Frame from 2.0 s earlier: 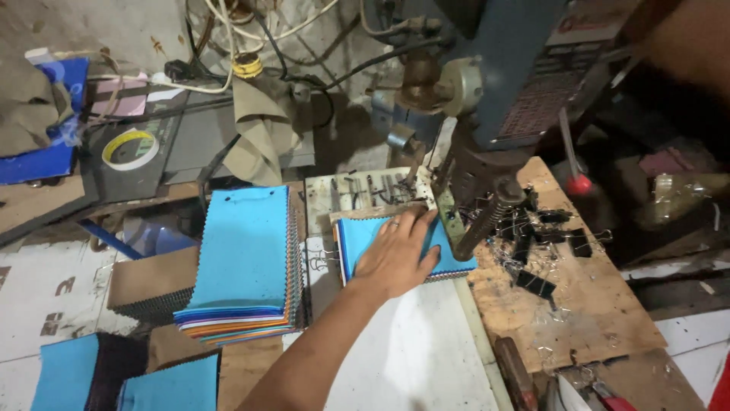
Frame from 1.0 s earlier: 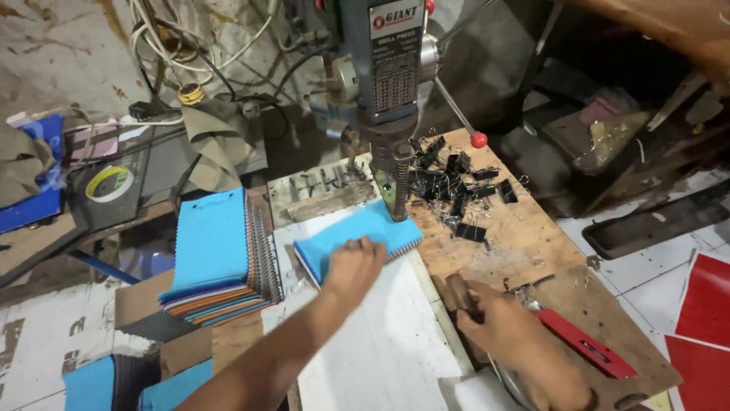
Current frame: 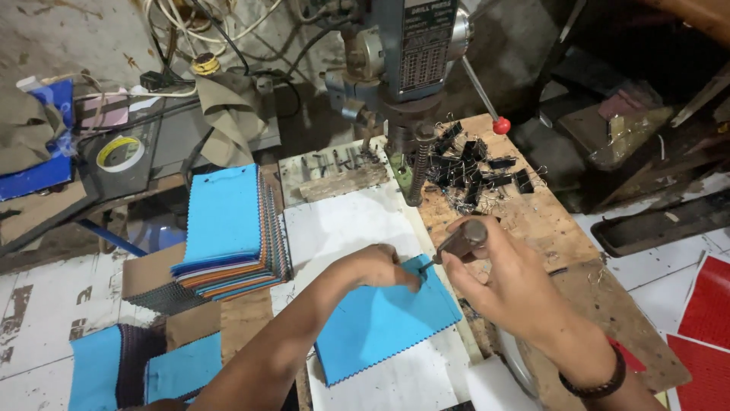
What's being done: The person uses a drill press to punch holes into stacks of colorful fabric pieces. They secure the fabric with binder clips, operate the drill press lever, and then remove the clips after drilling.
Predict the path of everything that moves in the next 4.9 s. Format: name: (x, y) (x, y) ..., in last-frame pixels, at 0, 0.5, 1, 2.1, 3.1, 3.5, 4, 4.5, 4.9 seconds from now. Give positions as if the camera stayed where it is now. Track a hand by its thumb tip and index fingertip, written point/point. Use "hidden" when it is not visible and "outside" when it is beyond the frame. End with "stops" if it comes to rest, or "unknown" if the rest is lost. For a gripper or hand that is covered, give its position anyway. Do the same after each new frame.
clipped stack of fabric swatches, blue and green faces: (382, 320) (382, 319) (382, 318) (377, 325) (383, 326) (385, 325) (383, 321) (395, 324) (396, 327)
wooden-handled awl: (454, 248) (436, 257) (436, 258) (422, 304) (495, 266) (480, 258) stops
left hand: (420, 290)/(393, 275) (417, 272)/(402, 277) (419, 271)/(396, 272) (416, 281)/(404, 273) (414, 283)/(401, 268) (417, 284)/(403, 265) (413, 282)/(396, 261) (363, 324)/(335, 302) (355, 334)/(324, 306)
right hand: (446, 261)/(449, 240) (430, 276)/(429, 247) (434, 276)/(432, 249) (439, 331)/(419, 295) (497, 288)/(486, 270) (420, 263)/(426, 253) (408, 273)/(415, 263) (421, 274)/(422, 271) (437, 280)/(436, 266)

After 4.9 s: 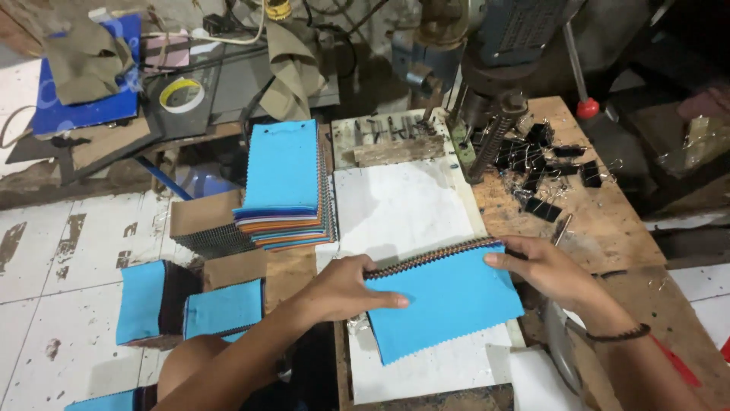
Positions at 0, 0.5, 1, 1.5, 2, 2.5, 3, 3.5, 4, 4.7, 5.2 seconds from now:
clipped stack of fabric swatches, blue and green faces: (443, 299) (423, 254) (428, 284) (427, 283) (421, 286) (424, 283) (424, 283) (429, 279) (453, 204) (424, 179) (424, 178)
left hand: (406, 299)/(370, 269) (348, 286)/(371, 272) (381, 281)/(372, 248) (356, 279)/(339, 265) (380, 281)/(341, 288) (366, 286)/(328, 277) (365, 289)/(338, 273) (366, 285)/(345, 271) (397, 195)/(373, 188) (369, 164)/(352, 164) (378, 170)/(361, 159)
right hand: (491, 259)/(488, 245) (487, 279)/(493, 254) (491, 314)/(479, 283) (509, 282)/(497, 258) (469, 278)/(484, 253) (530, 254)/(515, 241) (458, 237)/(477, 232) (463, 236)/(485, 217) (495, 174)/(504, 174) (473, 155)/(475, 156) (481, 162)/(484, 164)

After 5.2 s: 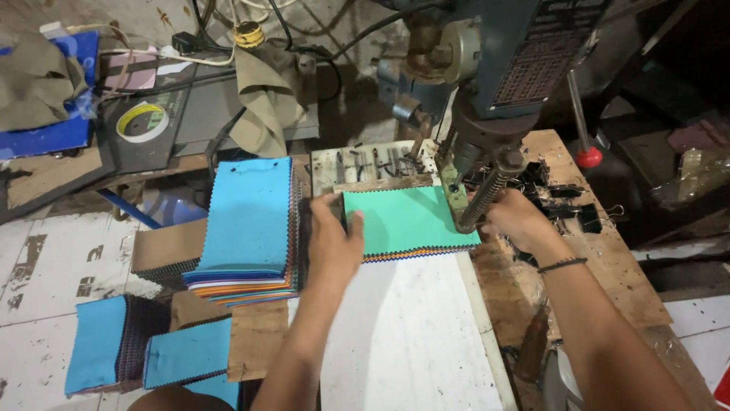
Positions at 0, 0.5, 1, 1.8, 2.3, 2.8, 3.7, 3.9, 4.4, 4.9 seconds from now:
left hand: (356, 217)/(338, 202) (358, 266)/(361, 249) (358, 270)/(355, 251) (355, 268)/(354, 252) (357, 267)/(354, 250) (354, 270)/(355, 250) (358, 275)/(338, 239) (363, 220)/(335, 199) (371, 204)/(337, 207) (364, 197)/(332, 208)
right hand: (469, 205)/(473, 205) (481, 217)/(469, 212) (479, 220)/(483, 210) (478, 221)/(464, 224) (480, 252)/(476, 236) (470, 258)/(472, 243) (466, 257)/(473, 242) stops

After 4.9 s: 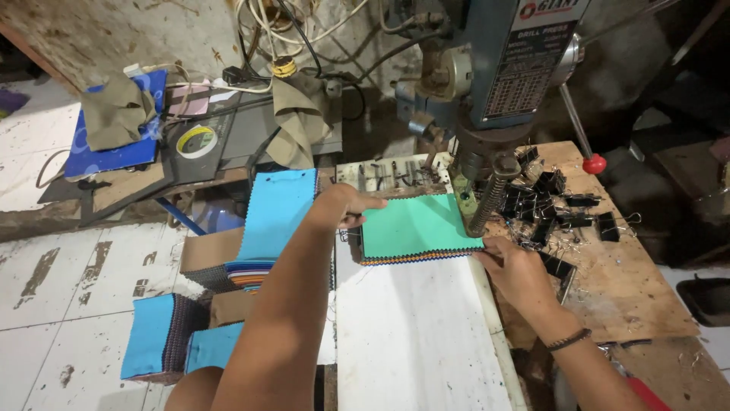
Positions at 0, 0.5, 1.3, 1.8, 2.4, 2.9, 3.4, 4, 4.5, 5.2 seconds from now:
drill press lever with red knobs: (576, 121) (576, 121) (576, 121) (606, 117) (639, 112) (598, 125) (581, 124) (575, 122) (572, 123) (566, 124)
left hand: (384, 203)/(356, 214) (383, 206)/(354, 193) (461, 254)/(451, 213) stops
right hand: (478, 257)/(484, 244) (477, 258)/(484, 243) (511, 234)/(507, 226) unknown

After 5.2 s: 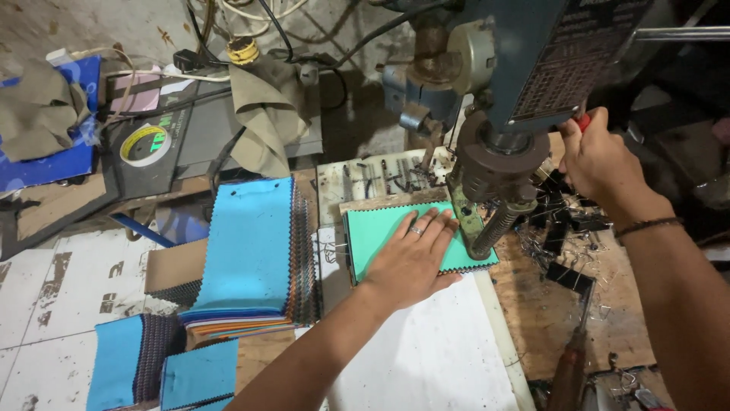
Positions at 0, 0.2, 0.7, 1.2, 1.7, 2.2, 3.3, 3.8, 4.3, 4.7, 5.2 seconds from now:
drill press lever with red knobs: (583, 114) (582, 113) (582, 112) (673, 46) (676, 52) (678, 57) (645, 52) (699, 60) (672, 68) (663, 72) (658, 74)
left hand: (462, 277)/(454, 222) (462, 277)/(454, 220) (463, 277)/(456, 222) (462, 278)/(454, 222) (464, 277)/(455, 222) (464, 277)/(456, 223) (601, 142)/(722, 57) (599, 180)/(705, 111) (456, 238)/(444, 224) (452, 239)/(449, 222) (450, 238)/(448, 222)
right hand: (568, 120)/(577, 135) (568, 119)/(578, 133) (565, 115)/(577, 128) (556, 106)/(571, 110) (566, 127)/(582, 89) (558, 125)/(580, 91) (664, 88)/(664, 90) (708, 55)/(677, 113) (696, 59)/(706, 117) (680, 77)/(705, 129) (686, 80)/(700, 133)

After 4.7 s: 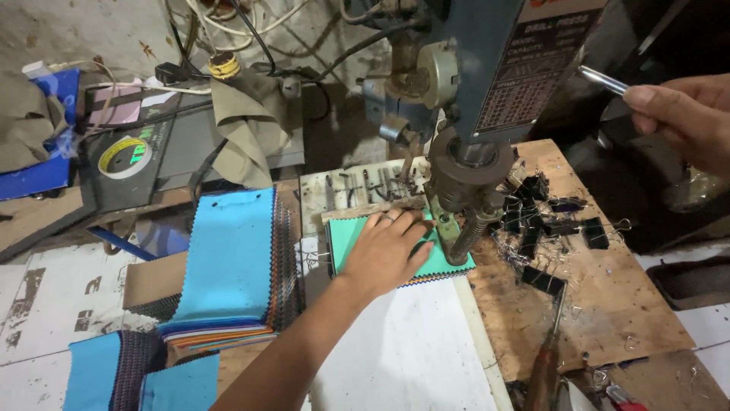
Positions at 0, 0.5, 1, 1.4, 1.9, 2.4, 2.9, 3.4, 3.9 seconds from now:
drill press lever with red knobs: (616, 86) (611, 88) (611, 92) (607, 93) (604, 96) (604, 102) (605, 106) (601, 110) (597, 113)
right hand: (629, 90)/(654, 137) (634, 93)/(650, 141) (634, 98)/(644, 145) (633, 100)/(641, 149) (626, 104)/(635, 151) (630, 102)/(627, 151) (632, 101)/(621, 147) (632, 104)/(614, 153) (628, 109)/(605, 151)

